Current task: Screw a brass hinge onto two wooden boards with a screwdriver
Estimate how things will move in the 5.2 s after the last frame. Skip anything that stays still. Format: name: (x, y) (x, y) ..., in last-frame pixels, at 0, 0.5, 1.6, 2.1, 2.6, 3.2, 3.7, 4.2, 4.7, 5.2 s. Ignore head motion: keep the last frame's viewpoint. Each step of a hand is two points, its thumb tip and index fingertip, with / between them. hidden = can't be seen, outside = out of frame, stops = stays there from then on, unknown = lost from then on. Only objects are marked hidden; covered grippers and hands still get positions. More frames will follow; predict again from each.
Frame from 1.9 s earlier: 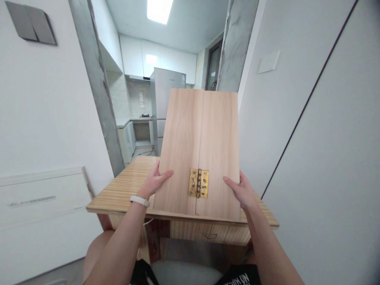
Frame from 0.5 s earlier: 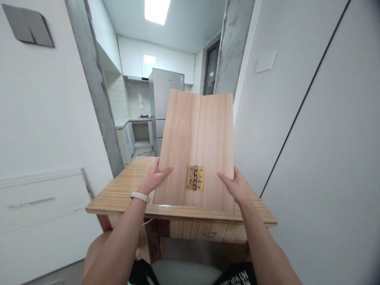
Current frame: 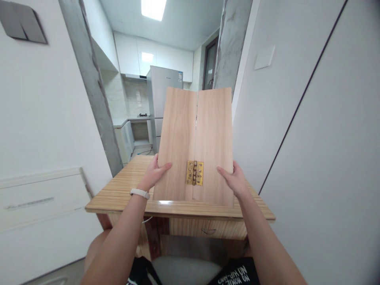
pair of wooden boards joined by a brass hinge: (196, 146) (198, 135) (191, 175) (190, 178) (190, 178) (190, 178) (190, 178) (190, 178) (203, 181) (220, 180)
yellow and black screwdriver: hidden (238, 194) (238, 194) (238, 194) (238, 194) (231, 185) (213, 184) (207, 186) (222, 188) (244, 189)
left hand: (171, 162)/(167, 156) (183, 164)/(178, 162) (173, 180)/(170, 175) (173, 183)/(170, 179) (172, 184)/(167, 182) (170, 187)/(165, 178) (172, 189)/(168, 181) (172, 189)/(169, 183) (186, 191)/(183, 185) (206, 193)/(203, 185)
right hand: (219, 167)/(224, 161) (207, 168)/(212, 167) (211, 183)/(211, 183) unknown

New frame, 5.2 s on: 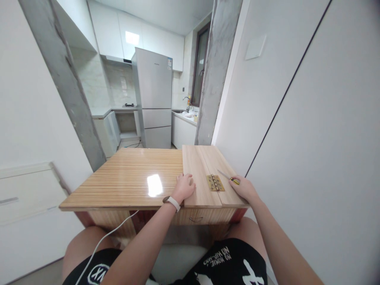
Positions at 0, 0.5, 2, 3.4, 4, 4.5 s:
pair of wooden boards joined by a brass hinge: (208, 171) (212, 170) (180, 169) (176, 169) stops
yellow and black screwdriver: (230, 178) (236, 178) (198, 176) (194, 174) (177, 161) (170, 164)
left hand: (194, 183)/(192, 176) (195, 182)/(193, 175) (157, 176)/(156, 171) (169, 173)/(174, 171) stops
right hand: (232, 181)/(231, 179) (237, 179)/(239, 178) (199, 181)/(201, 175) (199, 176)/(200, 176) (190, 146)/(189, 152) (178, 149)/(178, 159)

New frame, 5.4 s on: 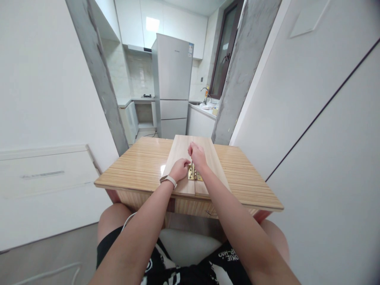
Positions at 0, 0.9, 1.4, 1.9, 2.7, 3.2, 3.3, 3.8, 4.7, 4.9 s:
left hand: (187, 165)/(191, 165) (187, 166)/(191, 165) (187, 166)/(191, 165) (188, 165)/(191, 160) (193, 150)/(197, 143) (194, 151)/(198, 143) (194, 150)/(199, 143) (196, 149)/(197, 143) (197, 149)/(203, 143) (197, 149)/(202, 144)
right hand: (191, 141)/(191, 152) (195, 134)/(192, 146) (192, 132)/(192, 144) (187, 132)/(190, 146) (207, 163)/(205, 161) stops

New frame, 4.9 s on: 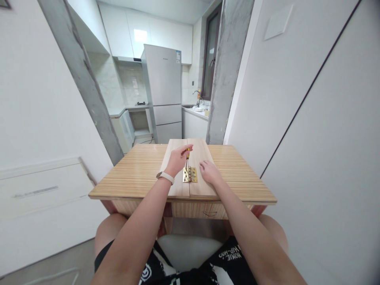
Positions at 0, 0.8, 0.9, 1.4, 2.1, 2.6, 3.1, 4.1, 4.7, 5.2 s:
right hand: (201, 166)/(199, 165) (201, 166)/(199, 165) (200, 166)/(199, 165) (200, 166)/(198, 165) (190, 177)/(190, 168) stops

